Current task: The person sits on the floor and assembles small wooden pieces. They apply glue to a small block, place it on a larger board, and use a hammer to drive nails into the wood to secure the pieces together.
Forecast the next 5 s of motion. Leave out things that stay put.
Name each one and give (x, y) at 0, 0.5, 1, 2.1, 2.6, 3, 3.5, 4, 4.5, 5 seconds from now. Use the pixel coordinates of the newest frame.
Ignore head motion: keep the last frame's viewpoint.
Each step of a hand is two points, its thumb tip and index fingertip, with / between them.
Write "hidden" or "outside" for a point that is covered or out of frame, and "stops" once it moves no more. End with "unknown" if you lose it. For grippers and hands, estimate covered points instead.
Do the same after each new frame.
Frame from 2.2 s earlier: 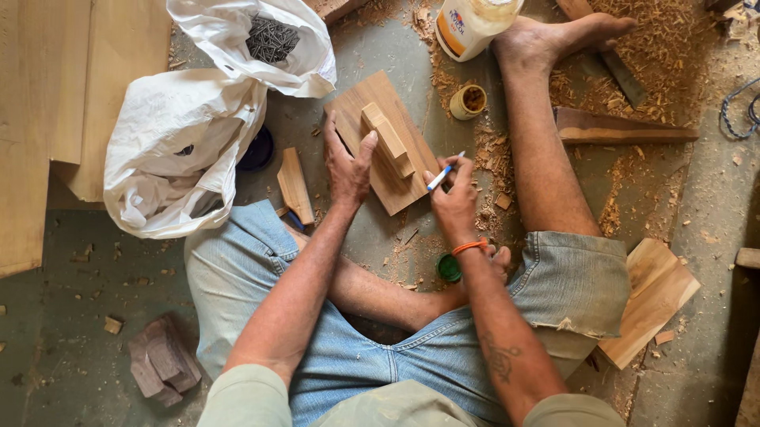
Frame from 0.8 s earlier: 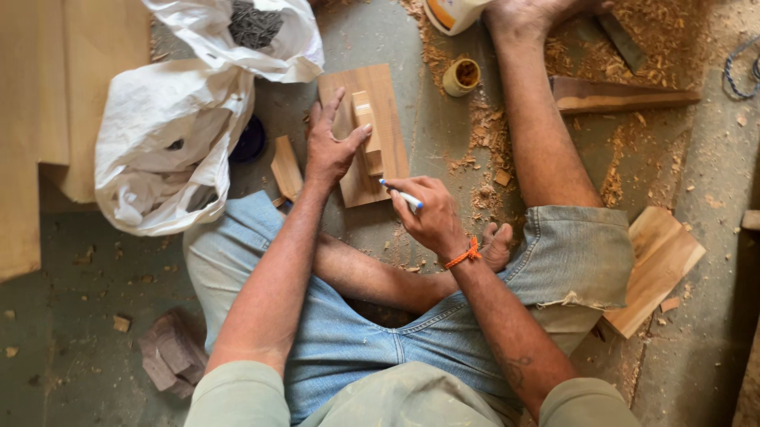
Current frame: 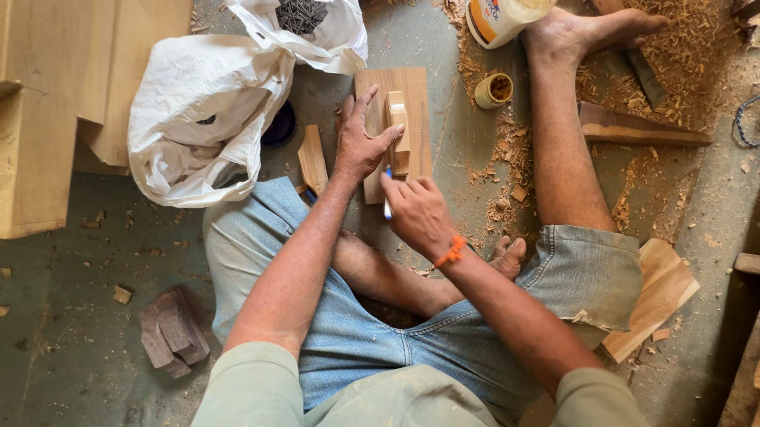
small wooden handle block: (399, 132) (401, 134) (398, 121) (418, 105) (424, 103) (426, 105) (428, 103) (430, 105) (431, 111) (432, 111)
blue and white pen: (387, 193) (387, 210) (492, 181) (483, 148) stops
left hand: (403, 131)/(376, 86) (404, 130)/(379, 86) (414, 134)/(384, 100) (408, 106)/(416, 92) (404, 104)/(425, 79) (407, 105)/(428, 81) (408, 105)/(427, 82) (411, 105)/(434, 85) stops
right hand: (395, 202)/(386, 176) (392, 204)/(396, 203) (480, 185)/(497, 189) (565, 13)/outside (456, 137)/(434, 83) (469, 120)/(437, 82) (453, 141)/(419, 131) (487, 104)/(450, 74) (485, 84)/(471, 71) (497, 91)/(463, 64)

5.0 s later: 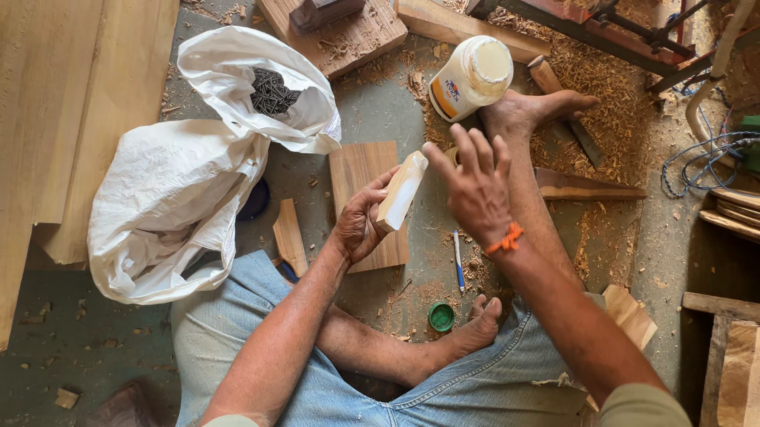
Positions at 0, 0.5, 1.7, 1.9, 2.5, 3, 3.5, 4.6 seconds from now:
small wooden handle block: (401, 191) (402, 192) (396, 187) (393, 189) (393, 185) (389, 186) (391, 176) (390, 172)
left hand: (383, 190)/(402, 167) (385, 189)/(405, 164) (378, 188)/(399, 163) (377, 188)/(396, 163) (376, 188)/(395, 162) (374, 185)/(393, 160) (373, 185)/(389, 161) (369, 180)/(380, 158)
right hand: (458, 172)/(427, 148) (448, 184)/(430, 164) (460, 191)/(435, 153) (440, 197)/(413, 168) (437, 186)/(409, 160) (421, 207)/(396, 186) (407, 215)/(378, 214) (438, 199)/(423, 159)

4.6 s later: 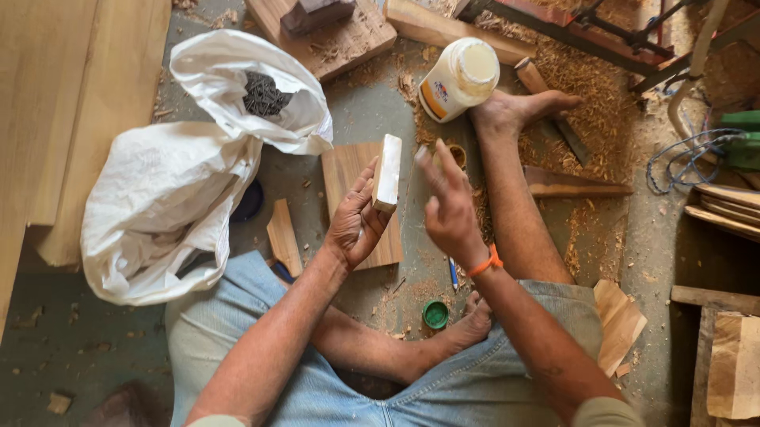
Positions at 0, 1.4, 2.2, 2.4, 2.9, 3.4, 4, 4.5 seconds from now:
small wooden handle block: (387, 173) (498, 350) (481, 330) (481, 334) (479, 339) (459, 321) (431, 298) (435, 305)
left hand: (366, 182)/(377, 160) (468, 367)/(476, 302) (450, 343)/(466, 292) (450, 346)/(463, 290) (451, 352)/(458, 291) (435, 332)/(448, 285) (416, 316)/(443, 289) (419, 321)/(440, 288)
right hand: (436, 198)/(417, 159) (520, 338)/(528, 325) (526, 320)/(524, 320) (511, 329)/(527, 315) (490, 308)/(495, 299) (488, 343)/(509, 305) (477, 340)/(481, 318) (492, 335)/(485, 330)

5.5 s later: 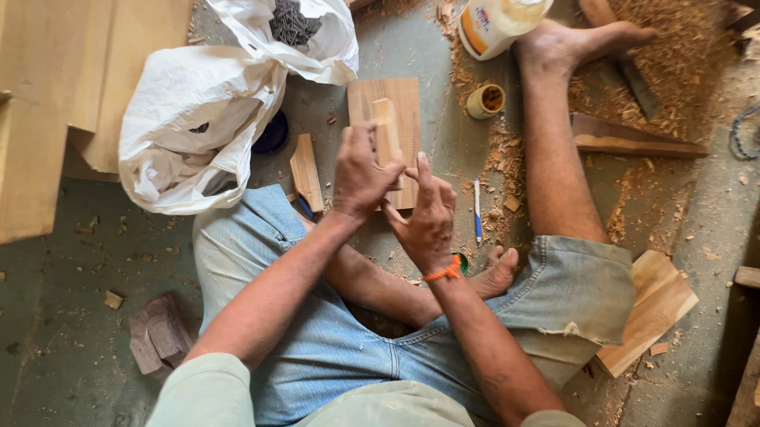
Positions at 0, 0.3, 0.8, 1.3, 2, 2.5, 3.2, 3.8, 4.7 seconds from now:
small metal nail: hidden hidden hidden hidden (425, 235) hidden hidden (385, 101) (389, 106)
left hand: (398, 154)/(373, 124) (401, 152)/(381, 131) (380, 125)/(363, 107) (394, 138)/(375, 121) (398, 145)/(377, 129) (429, 226)/(431, 216) (409, 167)/(418, 155) (389, 102)/(392, 69) (387, 108)/(384, 61)
right hand: (390, 199)/(431, 158) (386, 172)/(432, 139) (386, 168)/(434, 139) (399, 171)/(446, 142) (432, 183)/(459, 150) (432, 234)/(460, 189) (622, 260)/(642, 226) (585, 9)/(643, 35) (433, 150)/(439, 110)

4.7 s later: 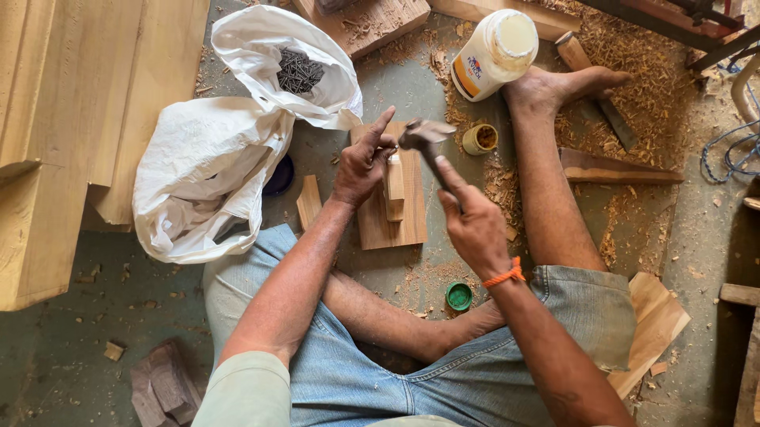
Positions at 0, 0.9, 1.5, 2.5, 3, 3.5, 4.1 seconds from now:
claw hammer: (437, 168) (438, 168) (429, 169) (423, 176) (503, 217) (495, 212) (497, 210)
left hand: (392, 151)/(390, 110) (392, 153)/(384, 111) (405, 185)/(373, 128) (407, 189)/(374, 134) (406, 185)/(378, 131) stops
right hand: (441, 193)/(446, 156) (442, 196)/(445, 159) (436, 189)/(441, 149) (430, 195)/(437, 156) (487, 228)/(516, 199) stops

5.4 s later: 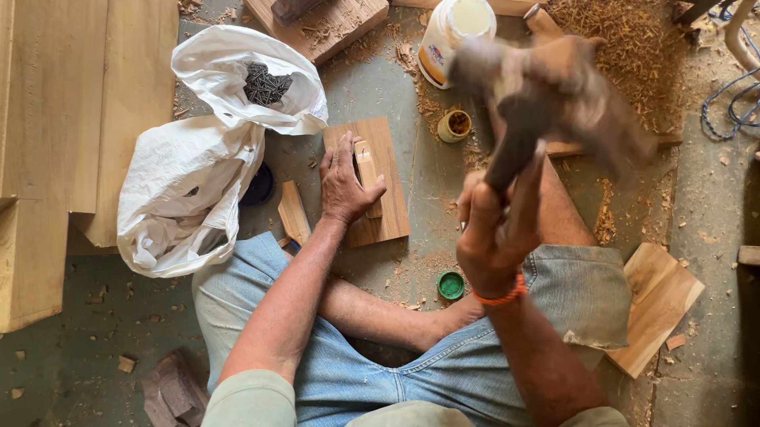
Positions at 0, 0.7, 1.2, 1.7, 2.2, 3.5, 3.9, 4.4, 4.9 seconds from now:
claw hammer: (517, 142) (426, 161) (424, 164) (392, 169) (390, 165) (386, 173) (430, 217) (427, 243) (429, 239)
left hand: (381, 182)/(347, 134) (382, 182)/(347, 134) (382, 181)/(348, 133) (383, 180)/(346, 134) (383, 180)/(346, 135) (379, 183)/(331, 132) (381, 184)/(335, 135) (209, 188)/(217, 193) (193, 161)/(181, 151)
right hand: (457, 186)/(467, 167) (423, 184)/(436, 148) (420, 186)/(433, 151) (404, 189)/(402, 154) (401, 184)/(399, 150) (401, 191)/(398, 157) (419, 227)/(435, 190) (413, 252)/(422, 222) (411, 251)/(423, 220)

